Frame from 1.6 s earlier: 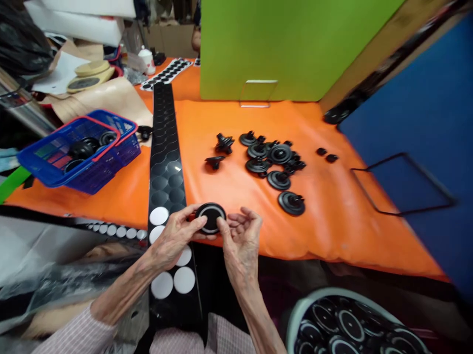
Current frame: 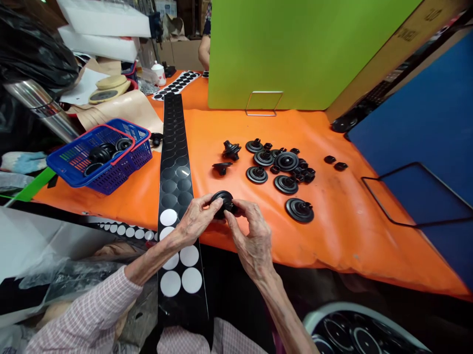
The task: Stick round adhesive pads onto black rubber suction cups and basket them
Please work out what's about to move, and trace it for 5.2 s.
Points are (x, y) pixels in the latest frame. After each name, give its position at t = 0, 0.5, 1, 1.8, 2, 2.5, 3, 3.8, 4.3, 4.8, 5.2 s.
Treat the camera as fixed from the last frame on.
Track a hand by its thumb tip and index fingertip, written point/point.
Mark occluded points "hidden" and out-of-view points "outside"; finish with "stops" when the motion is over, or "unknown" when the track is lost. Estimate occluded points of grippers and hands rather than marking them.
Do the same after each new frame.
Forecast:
long black adhesive pad sheet: (177, 195) (177, 195) (177, 195) (177, 195) (177, 195) (169, 206) (177, 201) (181, 192) stops
black rubber suction cup: (221, 205) (221, 205) (212, 208) (95, 163) hidden hidden hidden hidden hidden hidden hidden
black rubber suction cup: (221, 168) (221, 168) (221, 168) (220, 168) (228, 176) (232, 192) (232, 192) (232, 192) (236, 191) (230, 197) (224, 204)
round black adhesive pad: hidden hidden hidden hidden hidden hidden (189, 219) (220, 224) (256, 237) (258, 238) (252, 227)
left hand: (228, 198)/(232, 201) (227, 209)/(229, 202) (214, 208)/(215, 204) (103, 136)/(95, 136) (136, 182)/(133, 190) (172, 222)/(172, 227) (181, 228)/(185, 228) (215, 215)/(209, 212) (240, 198)/(237, 188) unknown
right hand: (230, 211)/(228, 202) (231, 209)/(229, 203) (214, 208)/(217, 209) (221, 167)/(218, 163) (227, 173)/(228, 179) (185, 244)/(182, 228) (187, 227)/(185, 220) (228, 222)/(223, 224) (266, 240)/(256, 241) (271, 237)/(269, 247) (262, 229)/(263, 229)

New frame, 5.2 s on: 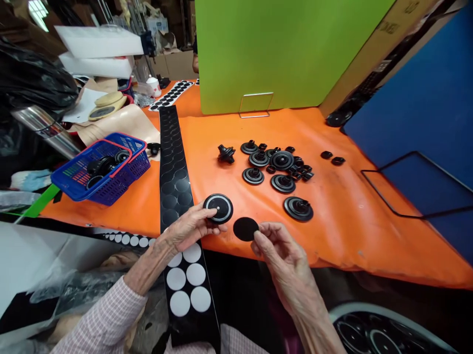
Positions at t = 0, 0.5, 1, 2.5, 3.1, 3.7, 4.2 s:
black rubber suction cup: (218, 208) (222, 224) (222, 225) (223, 226) (209, 217) (203, 221) (210, 222)
round black adhesive pad: (246, 229) (231, 227) (223, 226) (223, 226) hidden hidden hidden
small black plastic ring: hidden hidden hidden hidden (299, 176) (254, 217) (225, 225)
left hand: (221, 209)/(220, 209) (224, 230)/(224, 212) (222, 235)/(225, 214) (223, 239)/(228, 216) (209, 209)/(214, 212) (203, 214)/(207, 217) (214, 221)/(219, 217)
right hand: (256, 231)/(258, 231) (243, 225)/(243, 230) (235, 224)/(234, 229) (241, 216)/(236, 227) (295, 174)/(301, 180) (254, 207)/(255, 216) (226, 232)/(226, 220)

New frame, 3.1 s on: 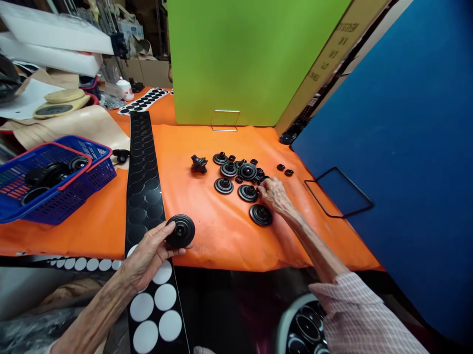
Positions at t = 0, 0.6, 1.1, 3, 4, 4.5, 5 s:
long black adhesive pad sheet: (146, 211) (146, 211) (146, 211) (146, 211) (146, 211) (146, 211) (145, 222)
black rubber suction cup: (120, 155) (120, 155) (120, 155) (120, 155) (149, 199) (168, 219) (205, 210)
small black plastic ring: (261, 187) (224, 227) (196, 238) hidden hidden hidden hidden
left hand: (180, 223)/(186, 225) (173, 229)/(177, 231) (185, 235)/(191, 231) unknown
right hand: (258, 185)/(263, 191) (225, 218)/(225, 226) (197, 245)/(197, 233) (135, 172)/(133, 177) (157, 208)/(139, 196) (227, 227)/(224, 225) (170, 277)/(170, 286)

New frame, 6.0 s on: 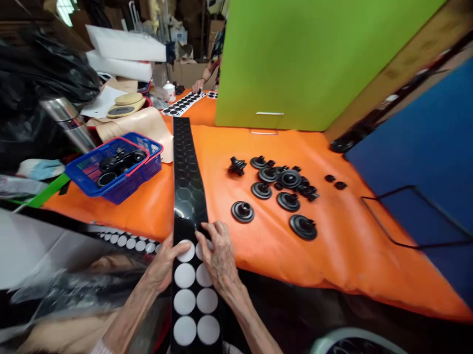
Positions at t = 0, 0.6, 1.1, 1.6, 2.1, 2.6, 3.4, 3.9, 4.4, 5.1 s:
long black adhesive pad sheet: (191, 216) (187, 206) stops
black rubber suction cup: (242, 211) (242, 211) (248, 205) (228, 227) (231, 234) (229, 235) (223, 235) (208, 227) hidden hidden
black rubber suction cup: (303, 227) (303, 227) (303, 227) (303, 227) (303, 227) (303, 227) (303, 227) (303, 227) (303, 227) (275, 223)
round black adhesive pad: (186, 231) (221, 233) (260, 246) (249, 241) (234, 236) (231, 235) (224, 235) (213, 226) hidden hidden
small black plastic ring: hidden hidden hidden hidden hidden hidden hidden hidden (323, 195) (313, 232)
left hand: (193, 239)/(194, 224) (227, 235)/(217, 237) (258, 204)/(256, 201) (234, 229)/(233, 216) (234, 243)/(236, 221) (232, 242)/(236, 221) (225, 234)/(228, 222) (213, 218)/(208, 206) unknown
right hand: (200, 231)/(198, 225) (223, 244)/(222, 231) (273, 250)/(263, 250) (260, 242)/(259, 249) (246, 235)/(242, 242) (242, 234)/(239, 243) (236, 237)/(234, 242) (247, 230)/(246, 236) (313, 195)/(315, 193) (310, 231)/(306, 227)

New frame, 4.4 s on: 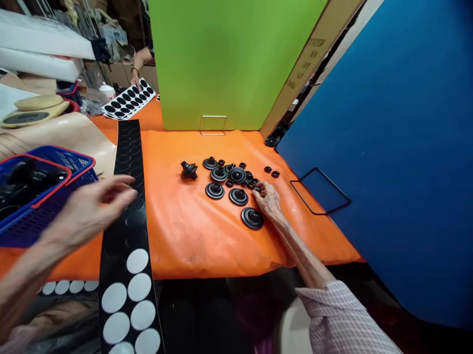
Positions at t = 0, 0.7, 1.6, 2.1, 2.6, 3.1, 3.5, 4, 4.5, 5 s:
long black adhesive pad sheet: (126, 231) (126, 231) (126, 231) (126, 231) (126, 231) (126, 231) (121, 243) (113, 254) (106, 241) (110, 238)
black rubber suction cup: (251, 217) (226, 223) (190, 242) (190, 240) (182, 236) (191, 223) (193, 225) (189, 231) (189, 231) (195, 227)
round black adhesive pad: hidden hidden hidden hidden hidden hidden hidden (129, 262) (148, 251) (213, 270)
small black plastic ring: (260, 188) (255, 224) (201, 246) hidden hidden hidden hidden hidden hidden hidden
right hand: (254, 189)/(255, 186) (251, 224)/(250, 220) (200, 254)/(198, 241) (197, 248)/(198, 238) unknown

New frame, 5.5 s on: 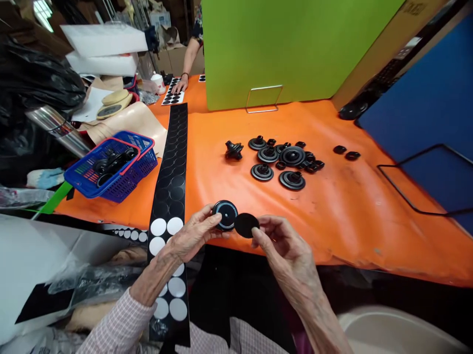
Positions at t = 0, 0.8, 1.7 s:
black rubber suction cup: (225, 215) (225, 226) (223, 230)
round black adhesive pad: (246, 225) (226, 227) (223, 231)
left hand: (226, 214)/(231, 210) (226, 235)/(232, 218) (223, 229)/(225, 219)
right hand: (254, 229)/(256, 223) (238, 225)/(236, 230) (233, 230)/(232, 234)

